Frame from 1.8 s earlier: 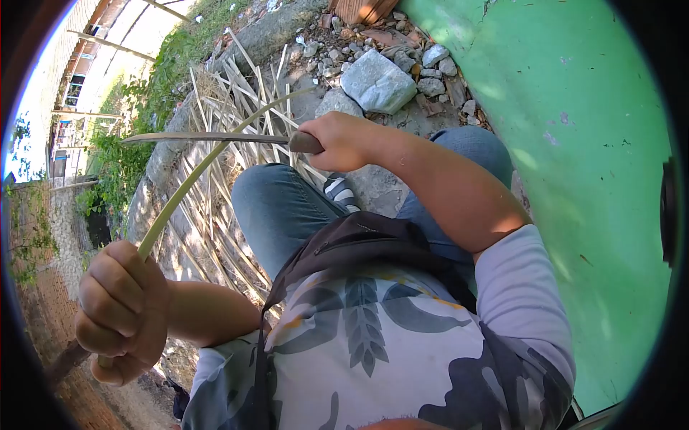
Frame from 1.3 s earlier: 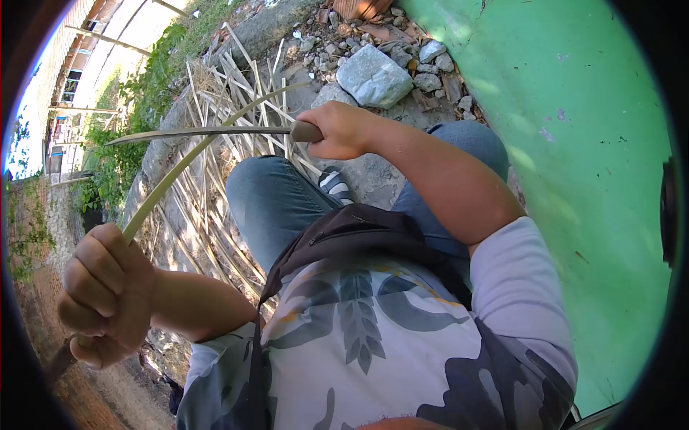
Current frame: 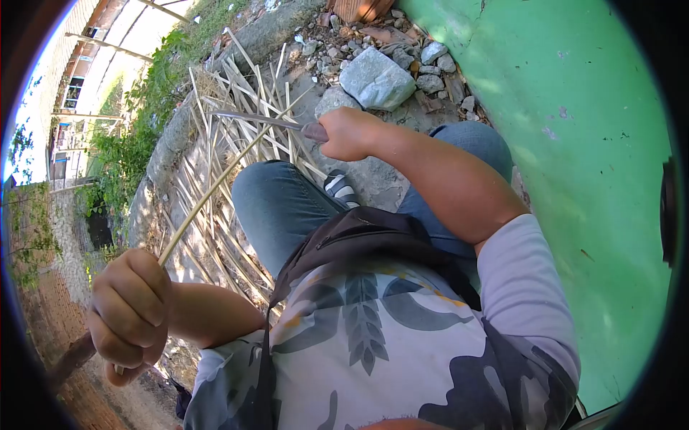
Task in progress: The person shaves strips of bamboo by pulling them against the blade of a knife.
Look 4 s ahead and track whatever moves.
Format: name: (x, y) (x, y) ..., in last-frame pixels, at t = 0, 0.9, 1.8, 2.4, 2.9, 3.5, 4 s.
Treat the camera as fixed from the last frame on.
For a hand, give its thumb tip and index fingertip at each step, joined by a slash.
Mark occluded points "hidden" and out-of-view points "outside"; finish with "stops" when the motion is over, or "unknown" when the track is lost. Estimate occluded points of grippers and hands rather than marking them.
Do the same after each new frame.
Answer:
long knife with wooden handle: (278, 123) (233, 149) (281, 114) (270, 123) (277, 116) (264, 123) (258, 119)
thin green bamboo strip: (209, 193) (202, 187) (214, 183) (208, 183) (214, 186) (212, 187) (199, 180)
left hand: (125, 373)/(136, 348) (126, 370)/(136, 343) (134, 377)/(145, 346) (129, 376)/(142, 343) (135, 379)/(148, 347) (142, 380)/(150, 349) (116, 372)/(132, 334)
right hand: (330, 146)/(330, 137) (316, 160)/(307, 149) (335, 141)/(336, 132) (327, 146)/(325, 137) (333, 142)/(333, 131) (327, 145)/(328, 136) (320, 143)/(316, 129)

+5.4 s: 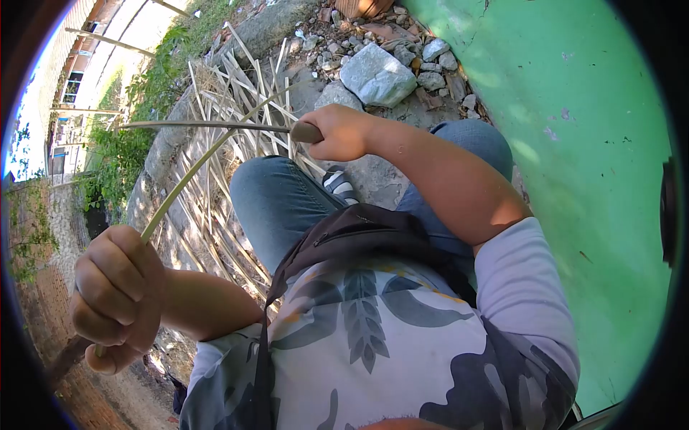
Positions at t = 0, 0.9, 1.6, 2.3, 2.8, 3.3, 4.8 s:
long knife with wooden handle: (245, 126) (271, 109) (258, 112) (237, 127) (258, 114) stops
thin green bamboo strip: (189, 174) (198, 174) (198, 169) (199, 167) (204, 171) (204, 171) hidden
left hand: (98, 360)/(121, 330) (109, 367)/(130, 334) (111, 366)/(132, 333) (111, 365)/(132, 334) (120, 372)/(139, 341) (123, 369)/(141, 340) unknown
right hand: (315, 150)/(306, 139) (326, 140)/(327, 130) (325, 143)/(320, 132) (314, 150)/(306, 138) (324, 141)/(323, 130) stops

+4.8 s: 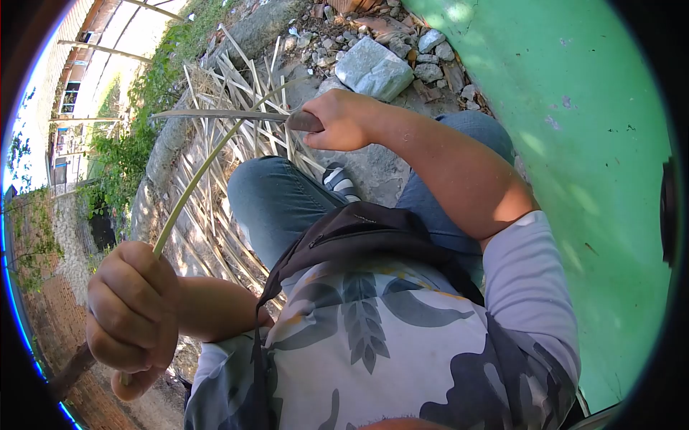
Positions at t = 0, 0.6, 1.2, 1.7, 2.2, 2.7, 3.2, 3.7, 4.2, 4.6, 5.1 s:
long knife with wooden handle: (250, 115) (231, 128) (258, 110) (241, 118) (235, 119) (229, 125) (229, 127) (237, 128) (249, 131) (266, 115) (267, 109)
thin green bamboo strip: hidden (183, 177) (182, 172) (181, 174) (186, 171) (188, 174) (186, 178) (196, 187) (213, 187) (211, 185) (201, 183)
right hand: (311, 140)/(313, 125) (311, 138)/(308, 126) (316, 136)/(313, 126) (307, 143)/(307, 133) (310, 143)/(304, 131) (307, 148)/(302, 136) (305, 150)/(310, 139) (312, 149)/(312, 137) (320, 149)/(319, 137) (321, 142)/(324, 132) (323, 134)/(325, 123)

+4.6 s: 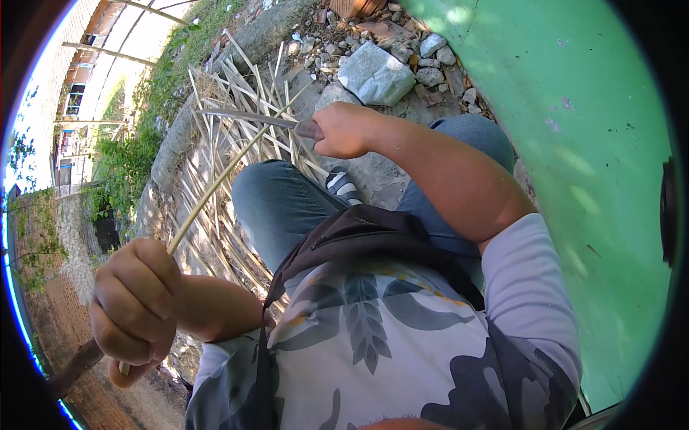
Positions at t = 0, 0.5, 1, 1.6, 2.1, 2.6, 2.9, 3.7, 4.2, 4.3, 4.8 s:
long knife with wooden handle: (269, 120) (270, 114) (241, 132) (243, 127) (232, 133) (220, 135) (265, 124) (226, 142) (239, 131) stops
thin green bamboo strip: (215, 186) (205, 183) (201, 182) (205, 180) (204, 179) (187, 186) (198, 186) (175, 172) (183, 180) (187, 181) (203, 179)
left hand: (131, 371)/(147, 348) (128, 372)/(144, 345) (124, 367)/(141, 342) (133, 377)/(151, 346) (134, 379)/(150, 344) (108, 370)/(135, 336) (103, 363)/(125, 332) (91, 360)/(115, 314) (107, 371)/(125, 321) (115, 375)/(128, 324) (135, 393)/(145, 334)
right hand: (322, 146)/(325, 136) (325, 138)/(327, 127) (315, 150)/(309, 139) (313, 149)/(305, 132) (311, 153)/(305, 141) (301, 162)/(298, 149) (317, 147)/(320, 136) (304, 162)/(298, 150) (311, 152)/(312, 142) stops

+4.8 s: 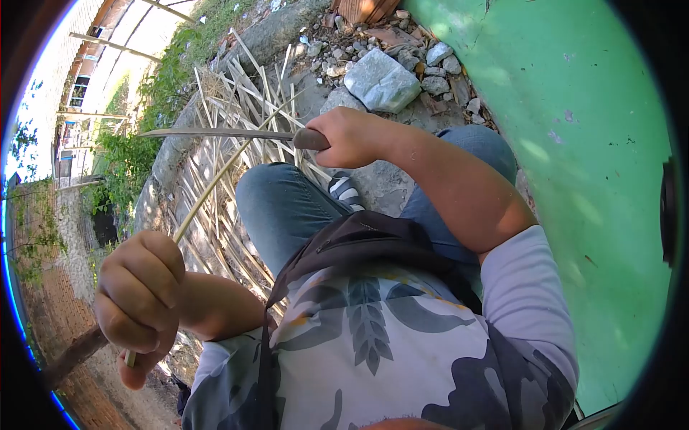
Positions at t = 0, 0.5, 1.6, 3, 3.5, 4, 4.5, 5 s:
long knife with wooden handle: (252, 133) (263, 117) (272, 117) (258, 126) (247, 132) (256, 126) (255, 127) (266, 118)
thin green bamboo strip: (216, 180) (206, 158) (201, 160) (195, 159) (191, 162) (194, 161) (192, 162) (199, 163)
left hand: (140, 395)/(150, 335) (108, 371)/(132, 314) (93, 355)/(120, 299) (83, 339)/(111, 293) (82, 340)/(109, 295) (85, 346)/(111, 299) (85, 347)/(111, 300) (92, 355)/(118, 304)
right hand: (322, 156)/(318, 144) (326, 147)/(327, 136) (323, 144)/(331, 134) (322, 152)/(324, 141) (319, 158)/(319, 145) (322, 152)/(323, 142) (321, 155)/(319, 142) (326, 148)/(328, 136)

